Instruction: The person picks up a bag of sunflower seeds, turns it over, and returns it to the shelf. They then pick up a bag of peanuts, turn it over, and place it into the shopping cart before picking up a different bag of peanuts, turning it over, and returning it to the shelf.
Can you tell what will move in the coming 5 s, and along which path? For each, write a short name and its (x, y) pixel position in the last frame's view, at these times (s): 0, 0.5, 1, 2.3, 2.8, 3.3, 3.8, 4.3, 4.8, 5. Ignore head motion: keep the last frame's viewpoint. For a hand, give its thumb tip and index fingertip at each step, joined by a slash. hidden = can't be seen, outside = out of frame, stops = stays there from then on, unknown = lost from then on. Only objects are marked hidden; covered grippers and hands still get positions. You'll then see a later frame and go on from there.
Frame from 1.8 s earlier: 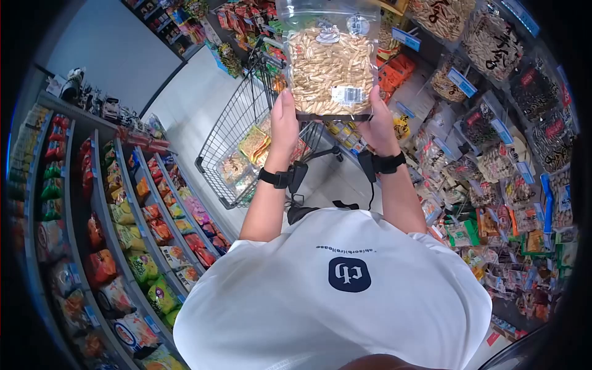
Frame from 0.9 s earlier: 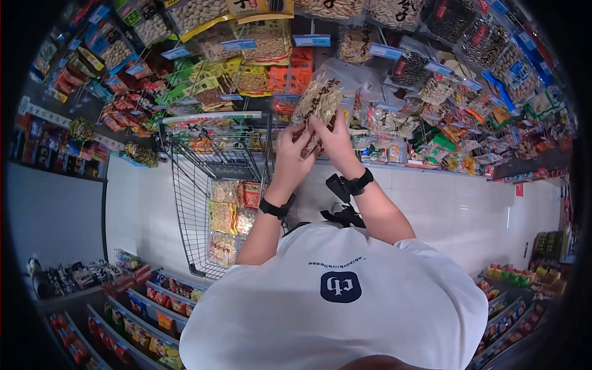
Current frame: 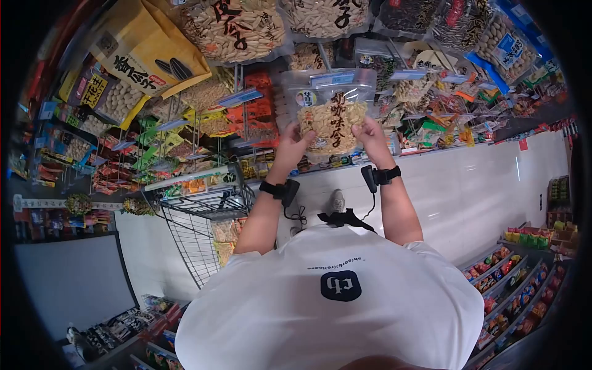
clear bag of sunflower seeds: (330, 116) (328, 110) (326, 106) (319, 84) (304, 77) stops
left hand: (313, 131)/(306, 120) (314, 130)/(306, 119) (312, 122)/(305, 112) (304, 88)/(297, 82) (265, 138)/(259, 133) (225, 261)/(228, 260) (262, 295)/(263, 293) (252, 300)/(253, 302) (241, 297)/(247, 297) (241, 298)/(243, 298)
right hand: (352, 127)/(351, 121) (351, 122)/(354, 123) (348, 112)/(348, 107) (334, 85)/(338, 76) (336, 111)/(336, 105) (254, 203)/(250, 201) (233, 270)/(231, 268) (243, 287)/(244, 281) (239, 280)/(244, 277) (237, 282)/(242, 280)

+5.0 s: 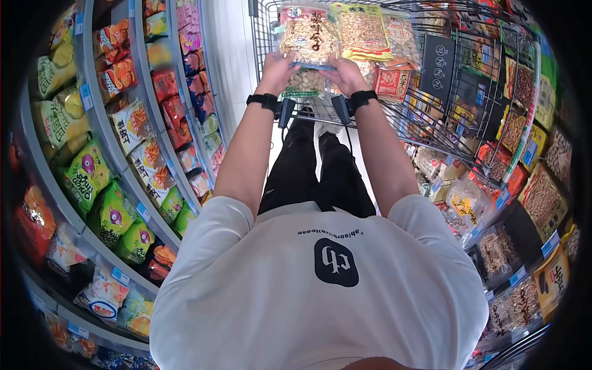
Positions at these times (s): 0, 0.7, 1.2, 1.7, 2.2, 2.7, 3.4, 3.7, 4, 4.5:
clear bag of sunflower seeds: (309, 35) (444, 33) hidden hidden hidden hidden (564, 221) (567, 208) stops
left hand: (294, 55)/(285, 52) (417, 98)/(409, 57) (536, 273)/(560, 231) (523, 300)/(549, 263) (525, 295)/(550, 256) (526, 284)/(552, 253) (530, 297)/(543, 265) (534, 287)/(542, 259) (536, 284)/(540, 255) (539, 276)/(539, 252)
right hand: (332, 55)/(328, 59) (462, 125)/(464, 112) (532, 259)/(540, 239) (526, 276)/(535, 259) (527, 274)/(537, 255) (528, 270)/(540, 249) (520, 288)/(535, 264) (526, 278)/(539, 254) stops

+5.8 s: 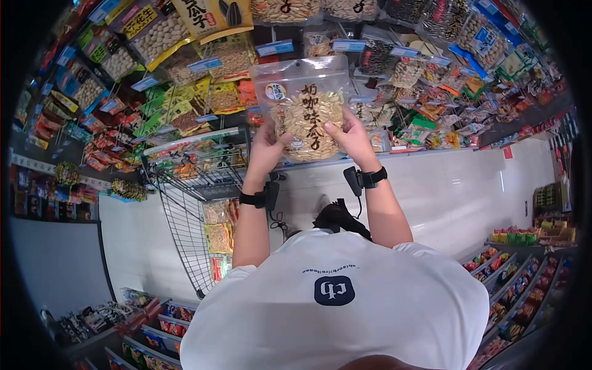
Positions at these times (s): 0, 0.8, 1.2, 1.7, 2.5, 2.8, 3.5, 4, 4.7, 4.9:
clear bag of sunflower seeds: (305, 109) (339, 79) (339, 73) (338, 71) (333, 71) (331, 63) (320, 60) stops
wire shopping cart: (208, 208) (208, 208) (208, 208) (208, 208) (208, 208) (208, 208) (208, 208) (208, 208) (206, 224) (199, 217)
left hand: (290, 133)/(283, 118) (329, 95)/(322, 87) (328, 92)/(321, 81) (326, 90)/(318, 80) (320, 86)/(310, 80) (321, 70)/(310, 66) (280, 92)/(275, 90) (222, 228)/(222, 228) (250, 281)/(254, 284) (241, 283)/(245, 283)
right hand: (326, 126)/(328, 109) (354, 90)/(357, 84) (355, 84)/(359, 76) (354, 82)/(357, 73) (351, 78)/(354, 71) (344, 67)/(350, 62) (340, 78)/(349, 74) (266, 138)/(264, 133) (243, 216)/(241, 214) (233, 217)/(231, 215)

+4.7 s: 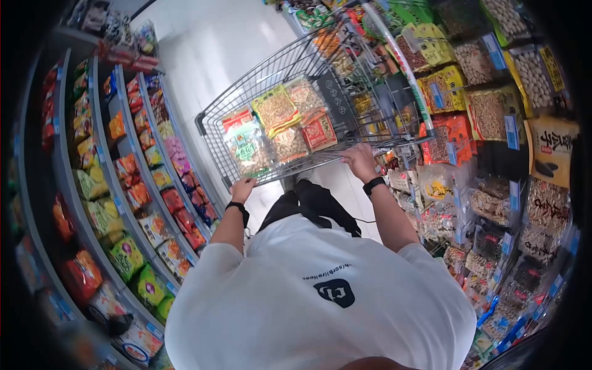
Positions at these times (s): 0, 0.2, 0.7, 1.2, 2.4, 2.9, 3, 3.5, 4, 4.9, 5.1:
yellow bag of peanuts: (276, 109) (276, 109) (276, 109) (276, 109) (275, 56) (375, 26) (387, 30) (392, 36) (419, 50) (426, 59) (429, 63)
wire shopping cart: (305, 106) (309, 94) (288, 74) (276, 67) stops
left hand: (255, 179)/(251, 181) (245, 166)/(244, 168) (234, 141)/(232, 143) (234, 106)/(235, 109) (255, 75)/(248, 66) (340, 37)/(346, 28) (351, 41)/(356, 34) (356, 51)/(366, 44) (404, 124)/(423, 89) (396, 63)/(401, 56) (402, 68)/(406, 61)
right hand: (342, 160)/(342, 156) (337, 147)/(337, 143) (319, 111)/(318, 108) (269, 80)/(272, 78) (289, 70)/(290, 60) (420, 71)/(408, 60) (429, 82)/(418, 69) (432, 93)/(419, 80) (436, 90)/(430, 75) (462, 114)/(452, 94) (466, 119)/(456, 98)

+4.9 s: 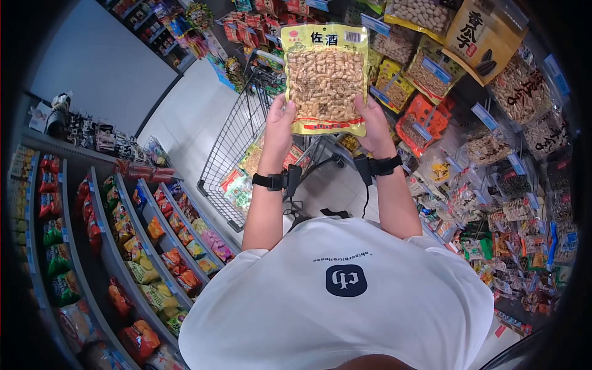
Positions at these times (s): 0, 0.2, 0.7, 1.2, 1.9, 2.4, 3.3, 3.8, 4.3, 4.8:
yellow bag of peanuts: (326, 80) (333, 80) (339, 78) (380, 110) (413, 103) (422, 91) (427, 82) (431, 77) (432, 72) (432, 72)
left hand: (292, 102)/(296, 94) (300, 101)/(303, 95) (320, 99)/(322, 88) (357, 153)/(370, 129) (397, 99)/(398, 94) (405, 91)/(404, 81) (412, 79)/(409, 75) (412, 75)/(406, 67) (291, 87)/(294, 86) (229, 176)/(232, 176)
right hand: (359, 96)/(347, 89) (367, 97)/(354, 89) (361, 99)/(371, 91) (377, 119)/(387, 116) (423, 116)/(426, 110) (432, 106)/(434, 102) (437, 94)/(440, 91) (442, 92)/(449, 96) (366, 88)/(371, 84) (261, 144)/(262, 143)

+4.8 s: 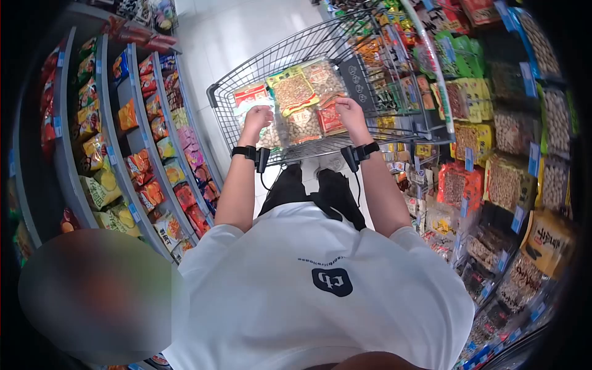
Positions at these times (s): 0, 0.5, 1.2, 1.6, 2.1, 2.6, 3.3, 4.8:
yellow bag of peanuts: (292, 90) (292, 89) (300, 94) (311, 86) (422, 80) (472, 123) (484, 123) (500, 186)
left hand: (266, 108)/(269, 109) (285, 113)/(282, 109) (283, 104)/(286, 106) (292, 107)/(287, 100) (390, 125)/(380, 106) (443, 159)/(438, 143) (454, 156)/(450, 139) (465, 235)/(482, 228)
right hand: (337, 104)/(336, 99) (312, 102)/(318, 99) (314, 103)/(314, 99) (333, 112)/(334, 99) (450, 142)/(449, 128) (485, 187)/(481, 174) (491, 193)/(489, 179) (490, 213)/(480, 204)

